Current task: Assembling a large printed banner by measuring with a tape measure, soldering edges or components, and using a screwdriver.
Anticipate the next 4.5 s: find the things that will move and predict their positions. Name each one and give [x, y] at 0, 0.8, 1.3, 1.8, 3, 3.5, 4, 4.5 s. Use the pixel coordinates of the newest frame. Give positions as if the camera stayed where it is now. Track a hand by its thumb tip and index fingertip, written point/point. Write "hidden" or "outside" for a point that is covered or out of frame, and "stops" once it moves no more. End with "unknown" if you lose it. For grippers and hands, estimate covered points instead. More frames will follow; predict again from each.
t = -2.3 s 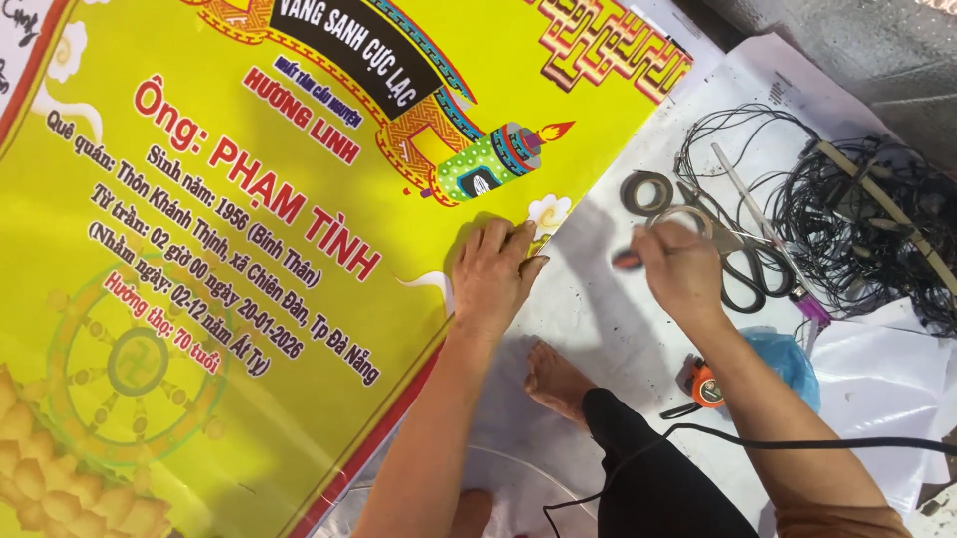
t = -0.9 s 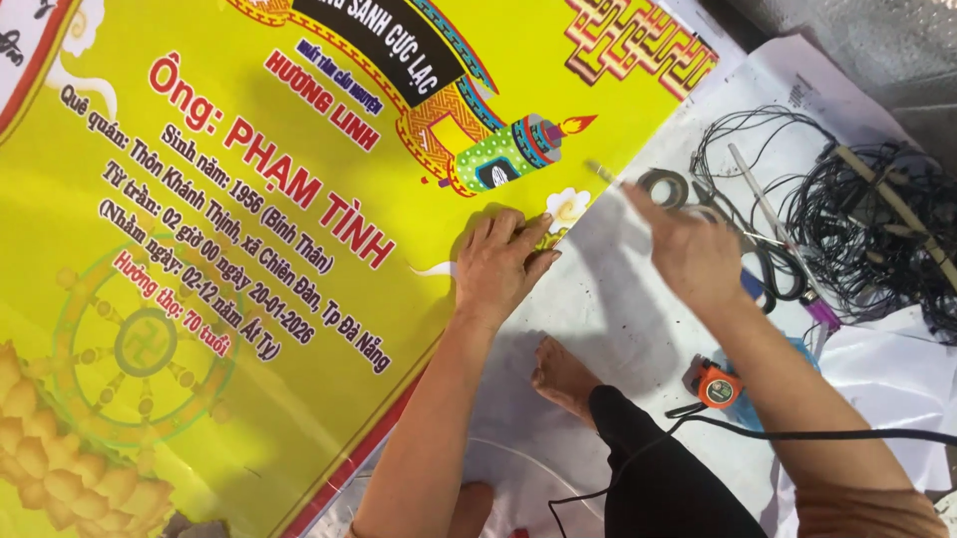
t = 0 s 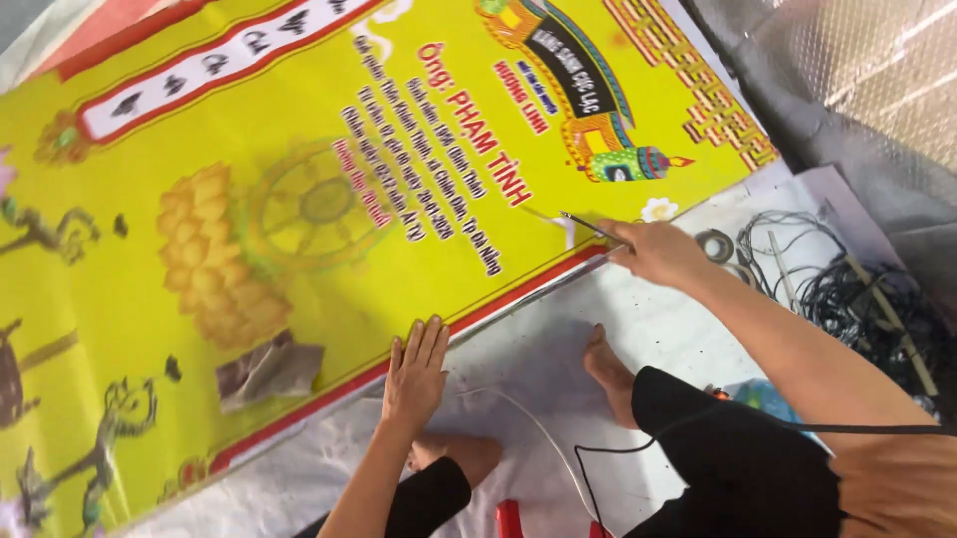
blue and orange screwdriver: [628, 244] [493, 329] [470, 342] [469, 343] [508, 343] [482, 348] [499, 339] [444, 357]
left hand: [442, 374]/[447, 329] [426, 369]/[423, 350] [427, 359]/[426, 349] [434, 356]/[427, 350] [437, 356]/[430, 343] [436, 355]/[428, 343] [435, 356]/[426, 344] [391, 382]/[388, 368]
right hand: [615, 253]/[597, 226] [470, 333]/[461, 321] [444, 346]/[443, 335] [440, 348]/[443, 337] [488, 314]/[483, 337] [458, 327]/[459, 348] [478, 315]/[475, 337] [419, 358]/[412, 351]

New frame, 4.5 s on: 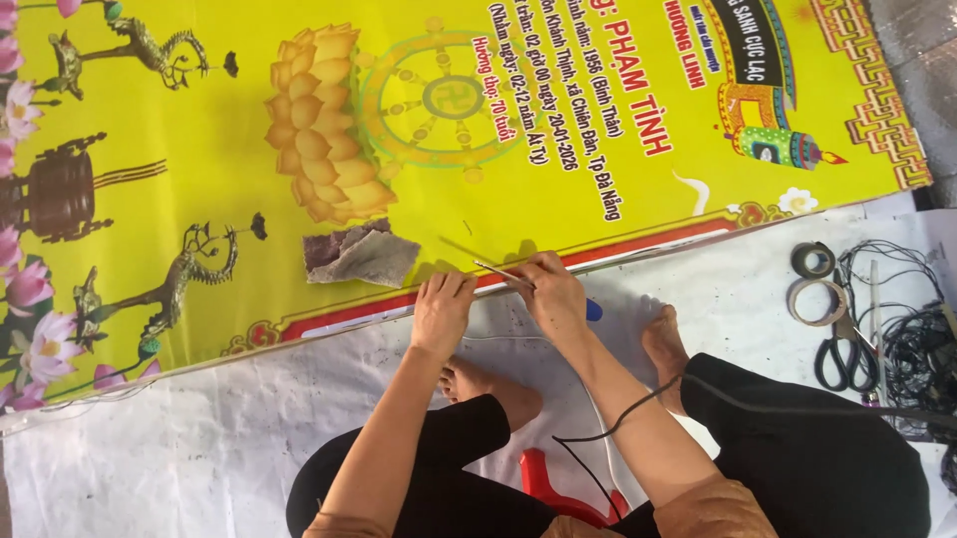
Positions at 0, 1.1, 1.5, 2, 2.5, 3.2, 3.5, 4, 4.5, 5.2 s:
blue and orange screwdriver: [540, 287] [491, 290] [495, 289] [462, 300] [447, 305] [479, 310] [539, 309] [787, 311] [691, 228] [598, 147]
left hand: [471, 299]/[473, 284] [451, 298]/[450, 286] [414, 307]/[414, 295] [413, 313]/[408, 299] [403, 315]/[389, 304] [391, 314]/[381, 299] [389, 325]/[384, 298] [346, 346]/[330, 300] [278, 413]/[266, 393] [322, 454]/[313, 436]
right hand: [513, 282]/[509, 272] [469, 294]/[468, 284] [472, 296]/[472, 282] [434, 297]/[437, 290] [424, 305]/[421, 297] [447, 319]/[440, 292] [519, 287]/[516, 297] [765, 269]/[756, 236] [956, 227]/[950, 217] [575, 135]/[575, 116]

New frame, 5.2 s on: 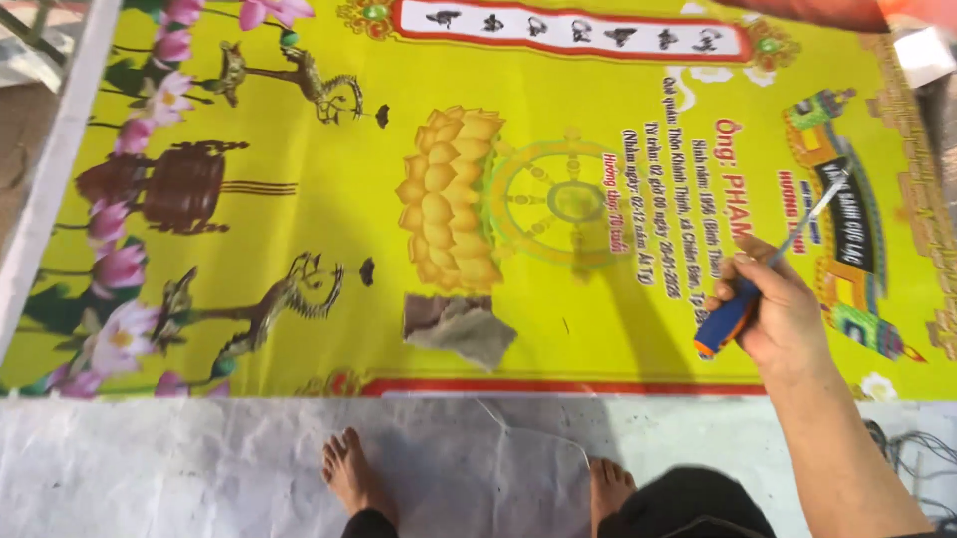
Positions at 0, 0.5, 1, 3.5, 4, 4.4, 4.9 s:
blue and orange screwdriver: [760, 276] [617, 136] [449, 347] hidden outside [759, 469] [251, 464]
orange tape measure: hidden hidden outside outside outside [754, 454] [350, 399]
left hand: [345, 489]/[339, 467] [620, 523]/[612, 514] [287, 527]/[297, 515] unknown
right hand: [736, 259]/[740, 242] [604, 203]/[608, 183] [482, 331]/[509, 297] outside outside [714, 462]/[742, 466] [352, 411]/[393, 359]

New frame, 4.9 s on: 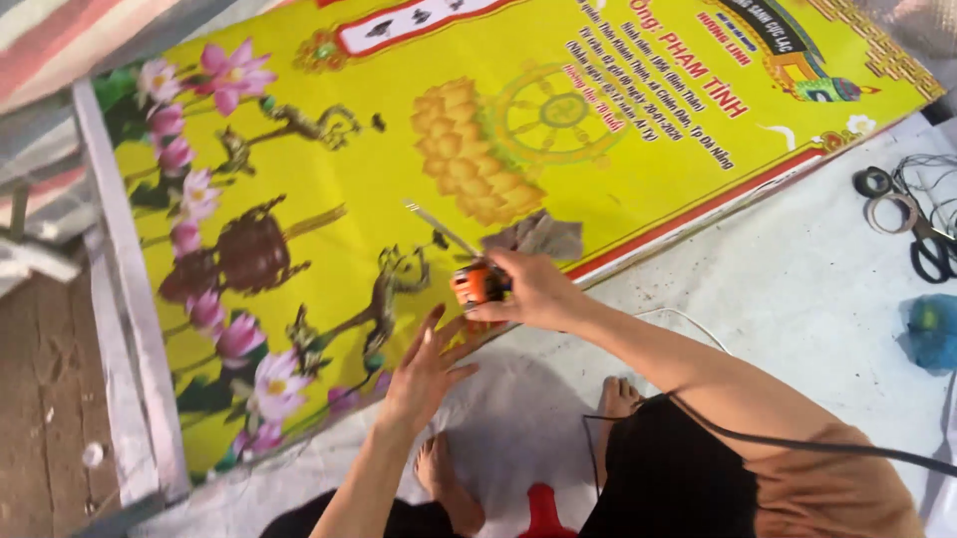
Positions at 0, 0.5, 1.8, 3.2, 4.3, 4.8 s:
blue and orange screwdriver: [476, 257] [461, 303] [475, 286] stops
orange tape measure: [477, 285] [349, 385] [385, 383] [368, 458] [416, 397] [428, 369]
left hand: [426, 332]/[441, 308] [338, 370]/[367, 375] [397, 372]/[402, 354] [219, 405]/[228, 401] [383, 370]/[369, 370] [384, 377]/[368, 375]
right hand: [472, 320]/[482, 271] [446, 293]/[440, 276] [494, 283]/[491, 255] [400, 480]/[393, 419] [423, 422]/[428, 383] [411, 407]/[415, 387]

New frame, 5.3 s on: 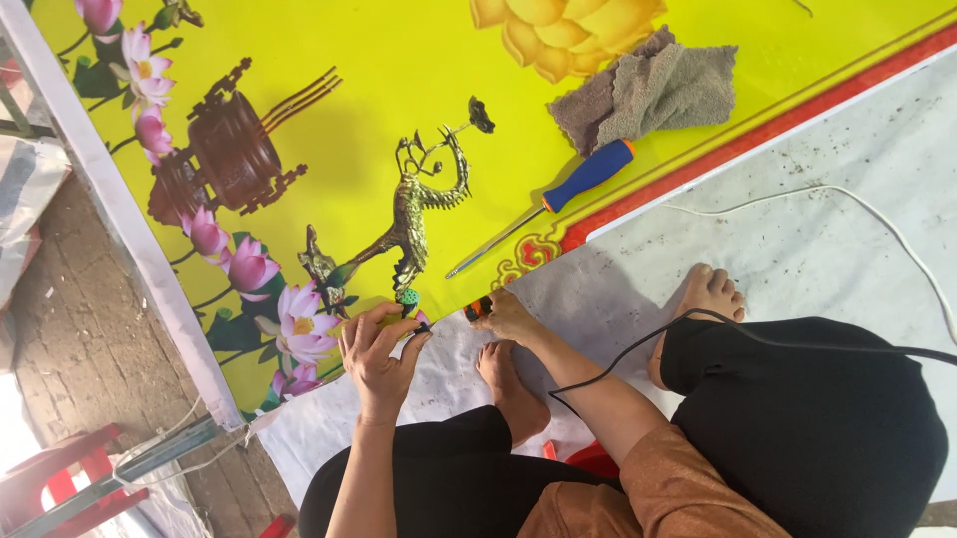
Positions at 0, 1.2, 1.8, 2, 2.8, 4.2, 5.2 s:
orange tape measure: [478, 308] [488, 303] [476, 307] [478, 308] [481, 391] [496, 247] [563, 222]
left hand: [430, 328]/[416, 323] [427, 326]/[419, 323] [428, 325]/[421, 318] [428, 326]/[424, 317] [284, 353]/[282, 344] [226, 377]/[228, 375] [231, 371]/[231, 374]
right hand: [468, 324]/[479, 301] [477, 323]/[489, 296] [467, 325]/[478, 297] [470, 327]/[476, 297] [485, 426]/[465, 350] [480, 260]/[488, 234] [524, 245]/[545, 230]

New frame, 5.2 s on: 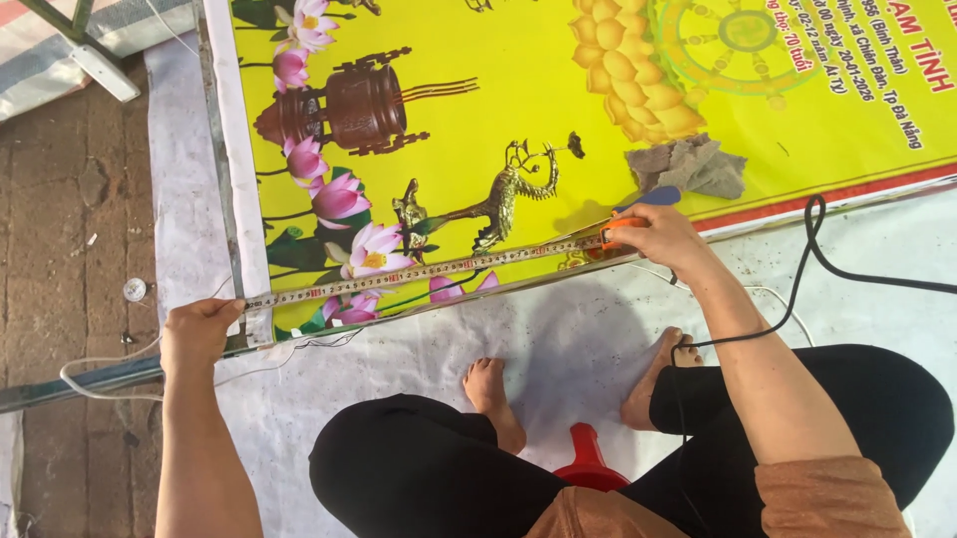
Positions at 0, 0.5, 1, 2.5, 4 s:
orange tape measure: [624, 230] [606, 249] [571, 264] [489, 210] [380, 161]
left hand: [243, 302]/[234, 308] [245, 301]/[236, 309] [245, 301]/[235, 310] [231, 263]/[228, 261] [241, 266]/[234, 270]
right hand: [605, 230]/[611, 231] [586, 251]/[589, 249] [559, 283]/[549, 257] [472, 186]/[479, 198] [362, 132]/[375, 154]

